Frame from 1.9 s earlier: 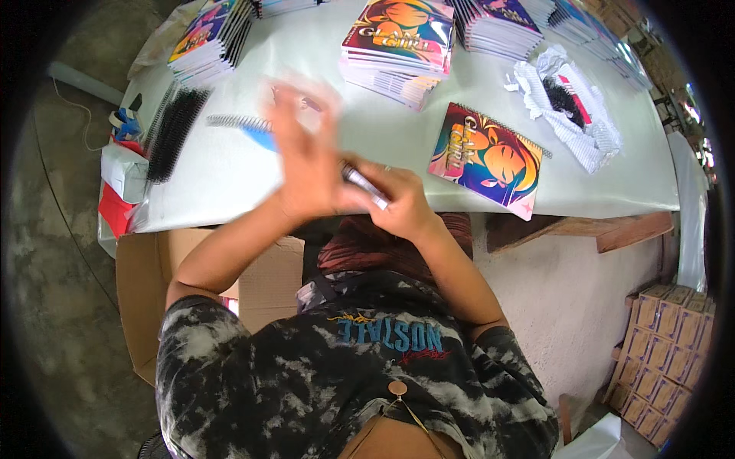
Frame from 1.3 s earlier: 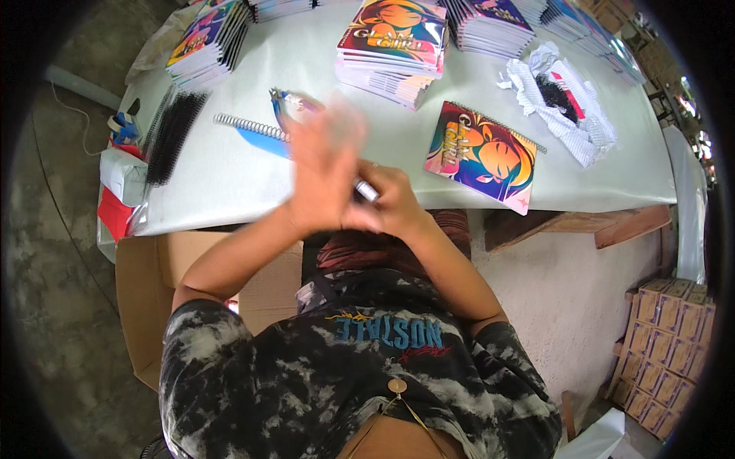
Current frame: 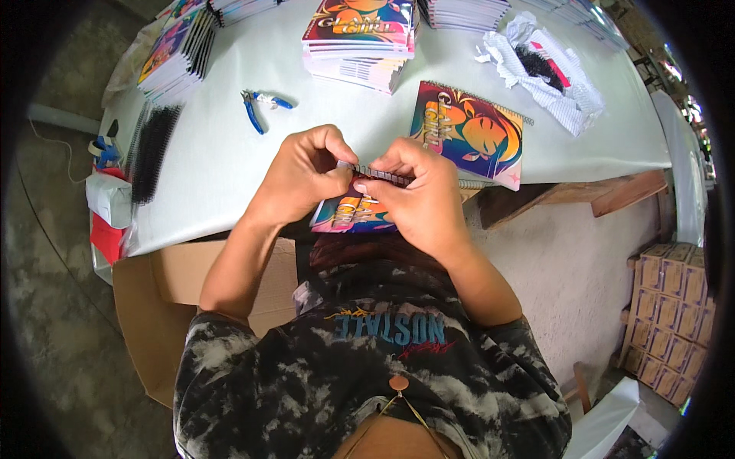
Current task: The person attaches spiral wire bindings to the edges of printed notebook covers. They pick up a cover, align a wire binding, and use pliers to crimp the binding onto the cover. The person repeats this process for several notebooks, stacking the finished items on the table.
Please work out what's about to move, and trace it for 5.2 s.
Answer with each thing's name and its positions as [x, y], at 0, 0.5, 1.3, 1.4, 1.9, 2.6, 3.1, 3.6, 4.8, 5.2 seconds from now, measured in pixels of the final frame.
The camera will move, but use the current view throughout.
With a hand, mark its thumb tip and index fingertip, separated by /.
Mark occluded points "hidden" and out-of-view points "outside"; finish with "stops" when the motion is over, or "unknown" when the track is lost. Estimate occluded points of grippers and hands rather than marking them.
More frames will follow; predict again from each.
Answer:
Glam Girl notebook: [379, 204] [485, 129] [476, 113] stops
Glam Girl notebook: [362, 16] [362, 16] [379, 6] [366, 13] [367, 121] [362, 138] [363, 146] [372, 131] [383, 138] [374, 149]
black spiral coil: [396, 179] [469, 183] [461, 140] stops
black spiral coil: hidden hidden hidden hidden hidden hidden hidden [202, 136] [269, 109] [289, 115]
bunch of black spiral coils: [153, 149] [153, 149] [153, 149] [153, 149] [153, 149] [147, 151] [167, 138] [173, 145] stops
left hand: [351, 169]/[354, 158] [414, 129]/[402, 108] [362, 57]/[377, 29] [322, 58]/[339, 33] [279, 155]/[243, 111] [172, 177]/[161, 176] [184, 158]/[173, 160] [170, 136]/[178, 123] [288, 106]/[291, 94] [299, 119]/[293, 66]
right hand: [363, 179]/[381, 173] [521, 189]/[538, 184] [503, 168]/[535, 154] [489, 161]/[519, 139] [408, 147]/[403, 130] [407, 145]/[403, 125] [409, 152]/[402, 132] [421, 142]/[416, 119] [428, 150]/[422, 130] [420, 163]/[409, 142]

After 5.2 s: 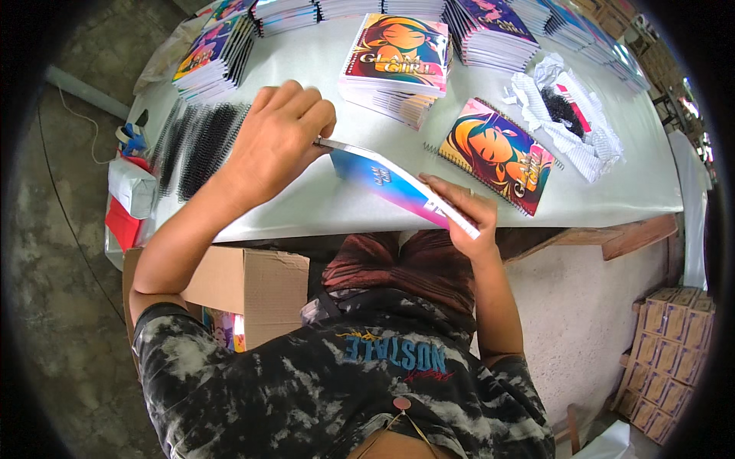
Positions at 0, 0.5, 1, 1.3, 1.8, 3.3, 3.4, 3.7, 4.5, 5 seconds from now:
Glam Girl notebook: [396, 184] [379, 201] [369, 224] [365, 225] [370, 200] [349, 198] [355, 204] [363, 202] [433, 225] [440, 221]
black spiral coil: [319, 142] [286, 141] [288, 171] [283, 172] [283, 143] [315, 165] [282, 155] [292, 153] [456, 168] [453, 169]
left hand: [328, 147]/[328, 94] [345, 234]/[302, 153] [340, 232]/[268, 149] [346, 241]/[293, 176] [325, 167]/[277, 98] [384, 274]/[370, 218] [393, 257]/[368, 180] [393, 261]/[362, 195] [407, 161]/[414, 145] [427, 170]/[434, 163]
right hand: [438, 202]/[431, 180] [404, 219]/[403, 196] [393, 233]/[391, 211] [390, 232]/[387, 206] [403, 212]/[396, 188] [386, 221]/[380, 195] [377, 222]/[373, 192] [373, 218]/[369, 182] [433, 178]/[438, 150] [444, 180]/[448, 177]

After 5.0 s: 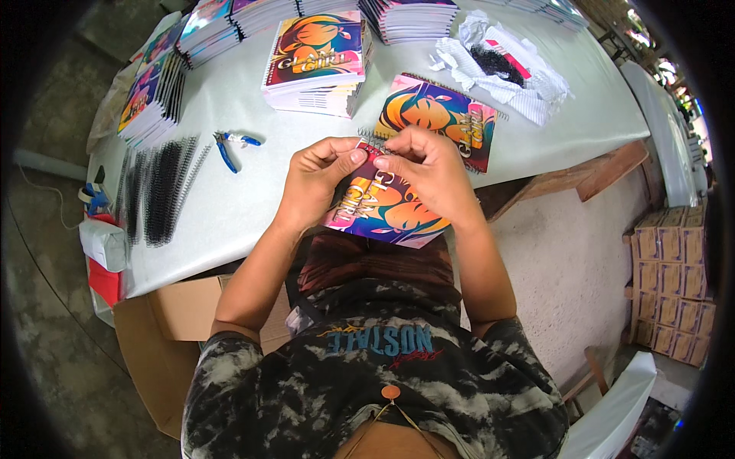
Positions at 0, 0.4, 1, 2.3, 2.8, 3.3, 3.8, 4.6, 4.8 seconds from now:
Glam Girl notebook: [388, 201] [387, 194] [454, 191] [436, 114] stops
Glam Girl notebook: [316, 48] [316, 48] [316, 48] [304, 64] [305, 48] [318, 148] [317, 166] [340, 154] [340, 152]
black spiral coil: [385, 147] [406, 165] [467, 158] [454, 86] stops
black spiral coil: hidden hidden hidden hidden hidden hidden hidden [208, 188] [209, 213]
left hand: [360, 155]/[367, 147] [368, 159]/[376, 148] [428, 154]/[432, 137] [285, 114]/[293, 91] [288, 89]/[295, 72] [251, 182]/[221, 143] [257, 199]/[257, 179] [202, 179]/[209, 177] [226, 156]/[240, 161]
right hand: [377, 160]/[384, 156] [379, 171]/[396, 160] [434, 162]/[449, 147] [432, 164]/[462, 134] [347, 148]/[354, 83] [355, 165]/[354, 149] [354, 163]/[352, 149] [378, 153]/[371, 130] [378, 154]/[372, 129]

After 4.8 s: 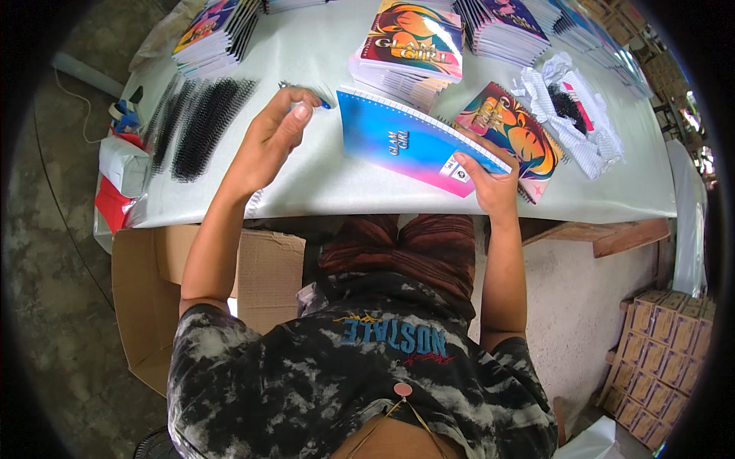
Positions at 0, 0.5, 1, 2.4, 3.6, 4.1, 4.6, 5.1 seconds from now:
Glam Girl notebook: [416, 142] [417, 146] [420, 152] [417, 181] [423, 205] [418, 203] [408, 204] [404, 163]
black spiral coil: [266, 161] [282, 139] [275, 157] [312, 105] [312, 123] [326, 127] [372, 179] [363, 130]
left hand: [307, 106]/[316, 118] [312, 104]/[315, 131] [310, 89]/[315, 123] [357, 203]/[339, 126] [359, 227]/[316, 153] [368, 237]/[351, 158] [394, 240]/[392, 176] [393, 254]/[401, 193]
right hand: [457, 158]/[458, 133] [457, 162]/[456, 139] [458, 169]/[452, 146] [428, 201]/[429, 175] [424, 214]/[429, 193] [417, 210]/[421, 187] [416, 206]/[413, 181] [421, 193]/[418, 169]

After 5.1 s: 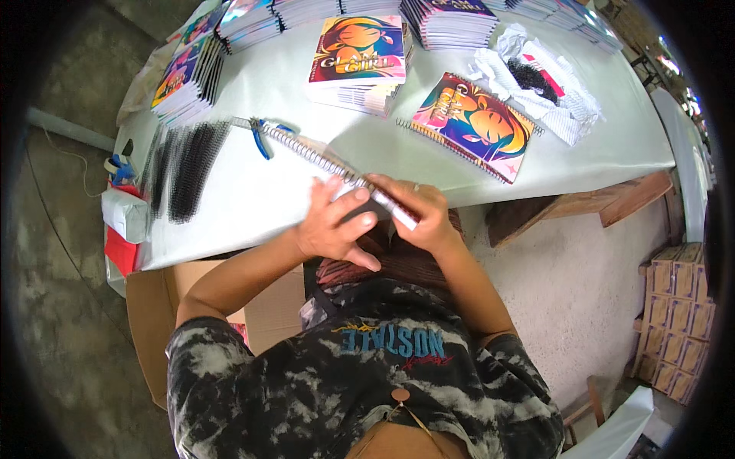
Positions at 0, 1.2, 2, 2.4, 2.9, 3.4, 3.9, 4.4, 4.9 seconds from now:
Glam Girl notebook: [339, 172] [375, 192] [406, 193] [500, 106] [478, 121] stops
Glam Girl notebook: [358, 49] [358, 49] [358, 49] [358, 49] [358, 49] [358, 49] [355, 86] [352, 172] [348, 164]
black spiral coil: [308, 150] [367, 165] [425, 178] [501, 164] [463, 147] [467, 150] [468, 153] [468, 153] hidden
left hand: [371, 260]/[357, 200] [346, 189]/[353, 146] [371, 166]/[375, 155] [422, 95]/[387, 59] [433, 143]/[424, 106] [426, 140]/[419, 119] [326, 138]/[341, 120] [306, 195]/[302, 171] [197, 181]/[187, 185]
right hand: [383, 197]/[372, 174] [364, 204]/[368, 137] [392, 173]/[404, 163] [567, 142]/[579, 133] [481, 174]/[515, 159] [498, 173]/[521, 162] [400, 167]/[403, 133] [388, 180]/[383, 166] [383, 161]/[377, 141]

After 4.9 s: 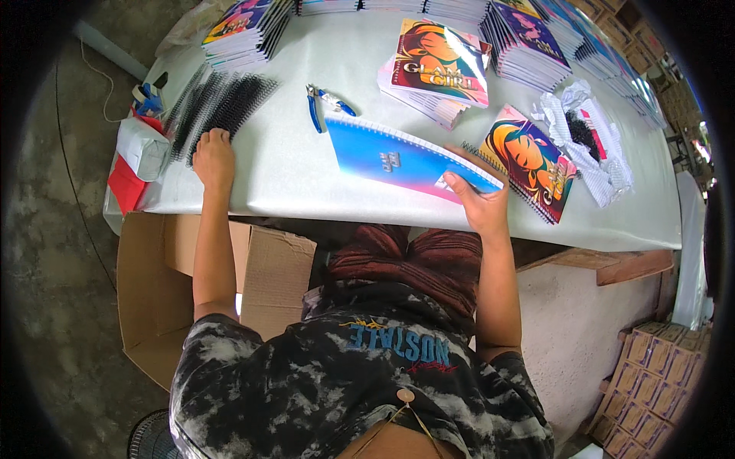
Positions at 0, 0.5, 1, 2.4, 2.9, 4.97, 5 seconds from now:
Glam Girl notebook: [408, 164] [439, 164] [449, 163] [447, 172] [442, 174] [403, 219] [404, 215]
black spiral coil: hidden hidden [317, 126] [355, 102] [299, 123] [336, 155] [342, 149]
left hand: [233, 134]/[221, 134] [227, 128]/[218, 129] [316, 116]/[321, 99] [381, 119]/[389, 95] [375, 109]/[379, 115] [338, 195]/[295, 106] [361, 204]/[329, 114]
right hand: [448, 174]/[447, 153] [478, 182]/[480, 160] [486, 183]/[489, 161] [486, 192]/[488, 170] [484, 194]/[484, 172] [431, 232]/[436, 211] [431, 228]/[436, 207]

